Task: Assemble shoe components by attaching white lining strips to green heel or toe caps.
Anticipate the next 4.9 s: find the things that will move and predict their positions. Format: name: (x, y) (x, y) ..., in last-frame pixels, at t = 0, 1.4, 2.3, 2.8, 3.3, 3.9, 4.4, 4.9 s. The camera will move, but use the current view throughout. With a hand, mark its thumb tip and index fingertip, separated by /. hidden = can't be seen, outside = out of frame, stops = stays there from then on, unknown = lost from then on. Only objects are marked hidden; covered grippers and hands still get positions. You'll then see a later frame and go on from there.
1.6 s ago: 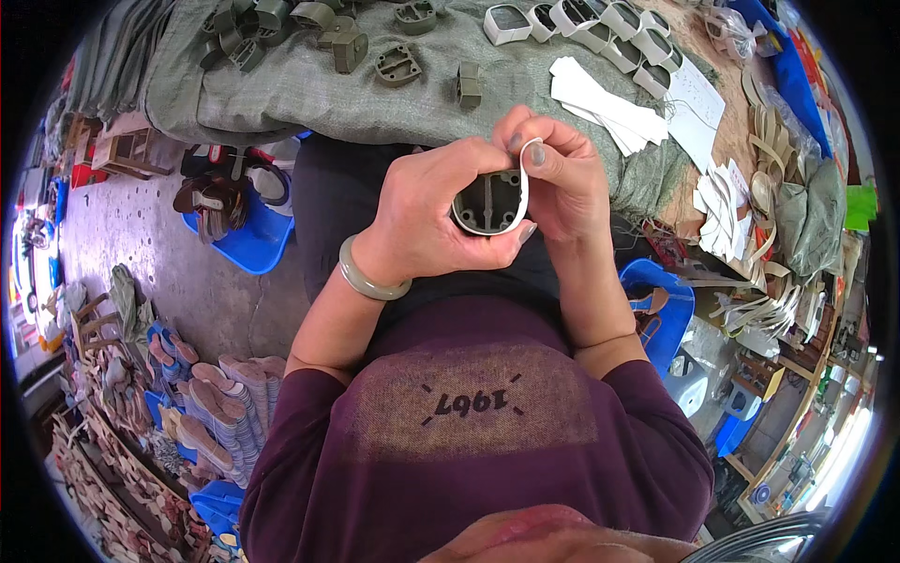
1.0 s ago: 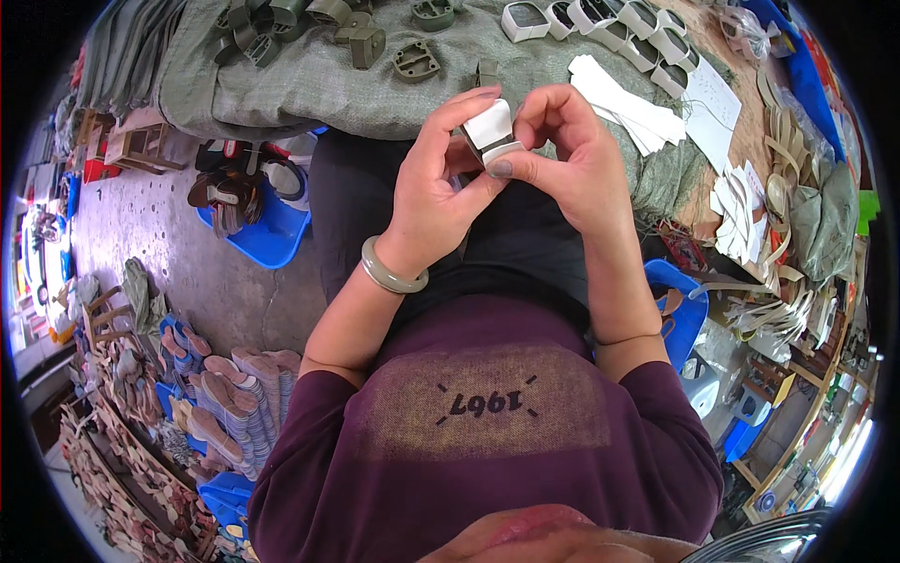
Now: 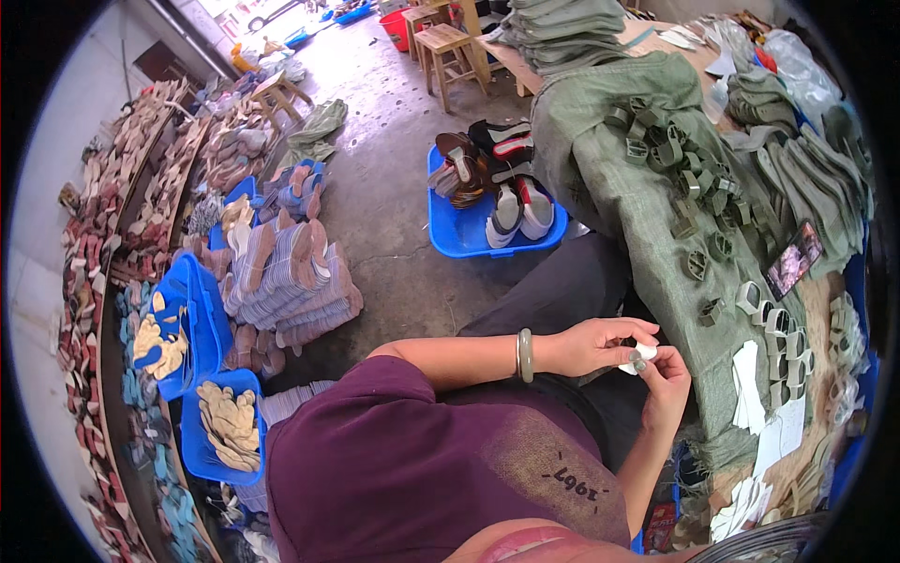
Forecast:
green plastic heel cap: (637, 358) hidden (772, 376) stops
white lining strip: (640, 355) hidden (766, 378) stops
green plastic heel cap: hidden hidden hidden hidden (631, 127) (640, 105) (680, 187) (711, 307)
white lining strip: (747, 384) (747, 365) (638, 402) (700, 400) (742, 360) (739, 359) (727, 345) (746, 357)
left hand: (632, 359)/(652, 345) (608, 386)/(619, 385) (637, 386)/(643, 383) (650, 356)/(665, 354) (636, 144)/(631, 121) (633, 102)/(641, 99) (672, 323)/(689, 300) (709, 292)/(721, 291)
right hand: (640, 361)/(648, 356) (748, 374)/(753, 367) (641, 399)/(646, 390) (706, 389)/(692, 353) (723, 334)/(733, 321) (721, 336)/(727, 326) (701, 330)/(700, 316) (739, 342)/(741, 327)

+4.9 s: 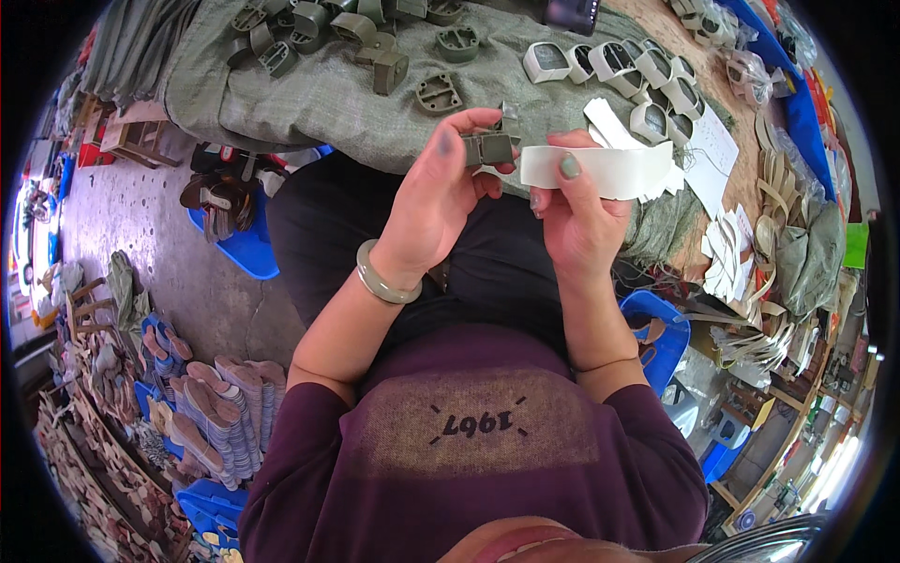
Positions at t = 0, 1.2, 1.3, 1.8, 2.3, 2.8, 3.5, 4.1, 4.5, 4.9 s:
green plastic heel cap: (488, 148) (489, 178) (495, 182) (497, 176) (532, 193) (553, 218) (508, 185) (514, 205) (498, 223) (512, 257)
white lining strip: (596, 172) (585, 187) (586, 188) (580, 181) (611, 175) (588, 177) (558, 188) (548, 214) (534, 234) (545, 254)
left hand: (463, 141)/(489, 110) (458, 146)/(505, 145) (474, 153)/(506, 145) (521, 186)/(509, 135) (552, 226)/(518, 128) (545, 238)/(542, 172) (542, 227)/(496, 137) (531, 258)/(482, 110) (536, 236)/(497, 180) (542, 275)/(525, 214)
right hand: (569, 163)/(556, 136) (538, 174)/(535, 150) (539, 176)/(535, 151) (528, 188)/(535, 158) (612, 184)/(594, 162) (586, 170)/(564, 163) (579, 169)/(566, 154) (557, 196)/(546, 178) (566, 197)/(558, 179) (552, 202)/(544, 196)

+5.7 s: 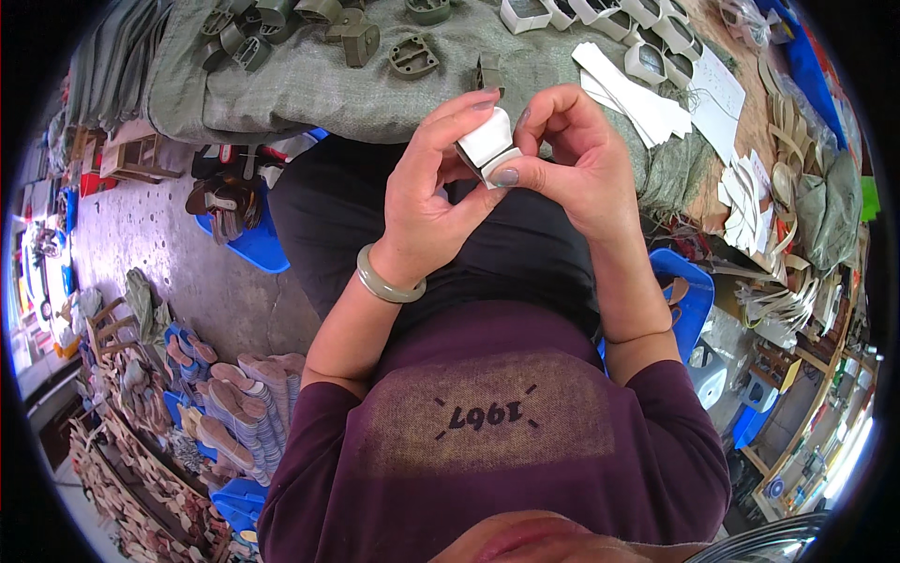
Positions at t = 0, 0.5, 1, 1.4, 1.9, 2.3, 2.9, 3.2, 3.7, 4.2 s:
green plastic heel cap: (488, 146) (487, 161) (560, 78) (646, 30) stops
white lining strip: (487, 138) (485, 159) (557, 78) (642, 39) stops
white lining strip: (629, 94) (629, 94) (629, 94) (629, 94) (653, 96) (672, 136) (647, 129) (682, 98) (321, 197) (337, 82)
left hand: (507, 178)/(488, 112) (500, 209)/(489, 137) (483, 190)/(468, 101) (471, 185)/(481, 165) (482, 197)/(492, 182) (533, 192)/(500, 110) (570, 163)/(577, 106) (496, 111)/(444, 16) (409, 154)/(407, 144) (202, 68)/(181, 55)
right hand: (503, 168)/(530, 124) (494, 185)/(511, 163) (582, 108)/(587, 101) (641, 98)/(644, 81) (635, 115)/(637, 100) (642, 105)/(636, 87) (624, 144)/(615, 123) (676, 115)/(674, 92) (500, 170)/(458, 136) (423, 122)/(406, 103)

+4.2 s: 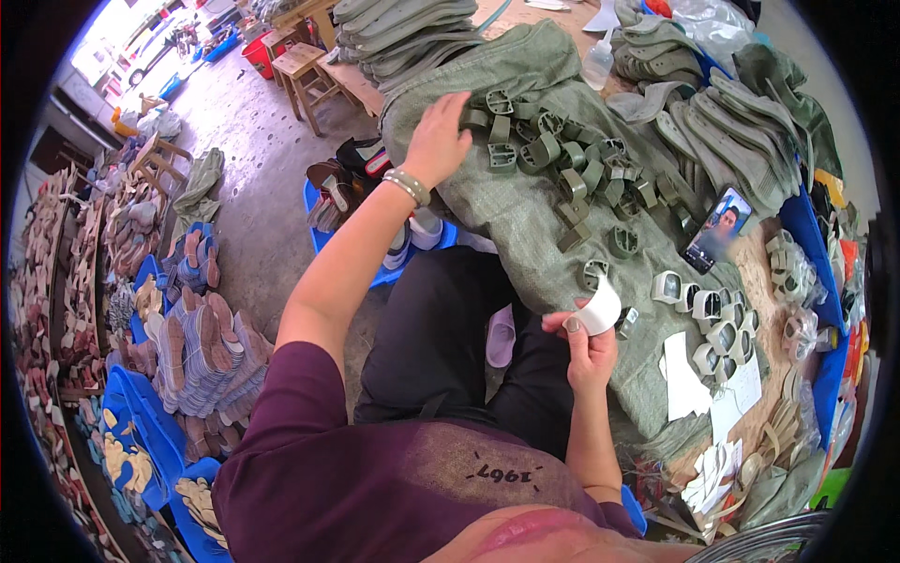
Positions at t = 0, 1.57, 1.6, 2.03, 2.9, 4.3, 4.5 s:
green plastic heel cap: (475, 118) (604, 318) (606, 320) (614, 333) (610, 346) (635, 378) (634, 385)
white lining strip: (599, 308) (681, 401) (691, 408) (691, 391) (677, 391) (696, 395) (693, 398)
left hand: (464, 123)/(464, 96) (585, 279)/(618, 297) (588, 283)/(621, 301) (596, 297)/(622, 308) (598, 315)/(617, 321) (621, 399)/(638, 345) (619, 401)/(635, 357)
right hand: (574, 323)/(572, 301) (650, 369)/(655, 357) (659, 369)/(659, 355) (650, 357)/(654, 334) (632, 354)/(638, 335) (667, 369)/(657, 355) (663, 376)/(655, 361)

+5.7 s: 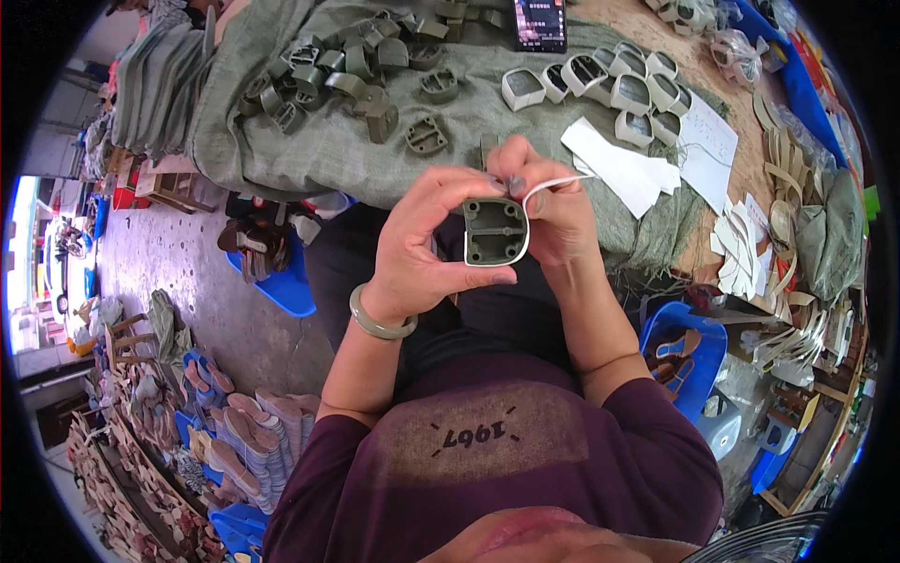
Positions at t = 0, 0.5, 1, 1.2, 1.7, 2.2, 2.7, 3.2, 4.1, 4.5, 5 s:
green plastic heel cap: (494, 231) (458, 199) (489, 236) (484, 246) (476, 199) (480, 210) (465, 228) (483, 232) (496, 222) (441, 185) (284, 172)
white lining strip: (527, 225) (496, 205) (520, 231) (515, 237) (472, 192) (479, 207) (463, 225) (483, 233) (500, 222) (440, 186) (284, 176)
left hand: (511, 272)/(490, 186) (508, 225)/(455, 174) (516, 247)/(499, 206) (506, 254)/(497, 210) (492, 224)/(474, 159) (493, 229)/(490, 176) (467, 242)/(473, 218) (476, 240)/(477, 222) (496, 220)/(509, 200) (414, 180)/(431, 156) (264, 186)/(257, 162)
right hand: (535, 205)/(521, 190) (506, 203)/(502, 186) (524, 190)/(513, 189) (516, 200)/(508, 198) (488, 220)/(501, 178) (484, 221)/(497, 185) (474, 244)/(486, 225) (539, 206)/(526, 186) (710, 161)/(679, 119) (727, 174)/(690, 117) (731, 175)/(692, 114)

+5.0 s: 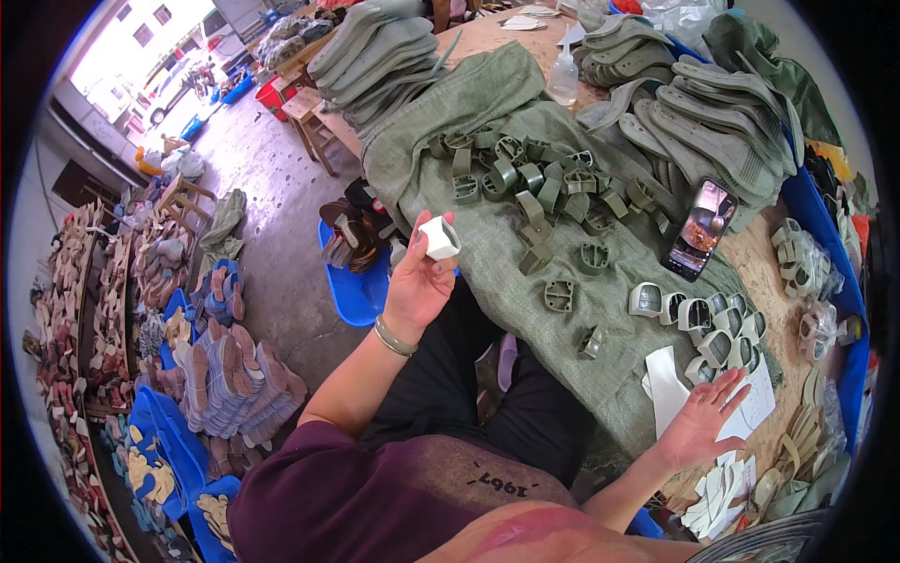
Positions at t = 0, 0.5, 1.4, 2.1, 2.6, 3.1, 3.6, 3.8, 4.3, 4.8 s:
green plastic heel cap: (440, 238) (441, 247) (326, 129) (508, 332) (510, 386) (702, 343) (685, 347) stops
white lining strip: (437, 239) (437, 249) (326, 128) (510, 328) (503, 384) (694, 339) (677, 352) stops
white lining strip: (665, 387) (665, 387) (665, 387) (665, 387) (665, 387) (665, 387) (665, 387) (663, 374) (660, 377) (574, 433)
left hand: (419, 237)/(425, 211) (420, 242)/(429, 218) (313, 121)/(315, 116) (497, 340)/(523, 304) (512, 364)/(532, 348) (520, 400)/(547, 396) (525, 408)/(546, 396) (545, 437)/(566, 423) (554, 446)/(574, 435) (562, 424)/(578, 414)
right hand: (743, 443)/(748, 381) (742, 434)/(746, 377) (642, 241)/(581, 201) (497, 352)/(517, 298) (497, 401)/(525, 361) (684, 356)/(720, 329) (673, 380)/(686, 368) (652, 384)/(666, 373) (660, 392)/(665, 380) (587, 433)/(589, 429)

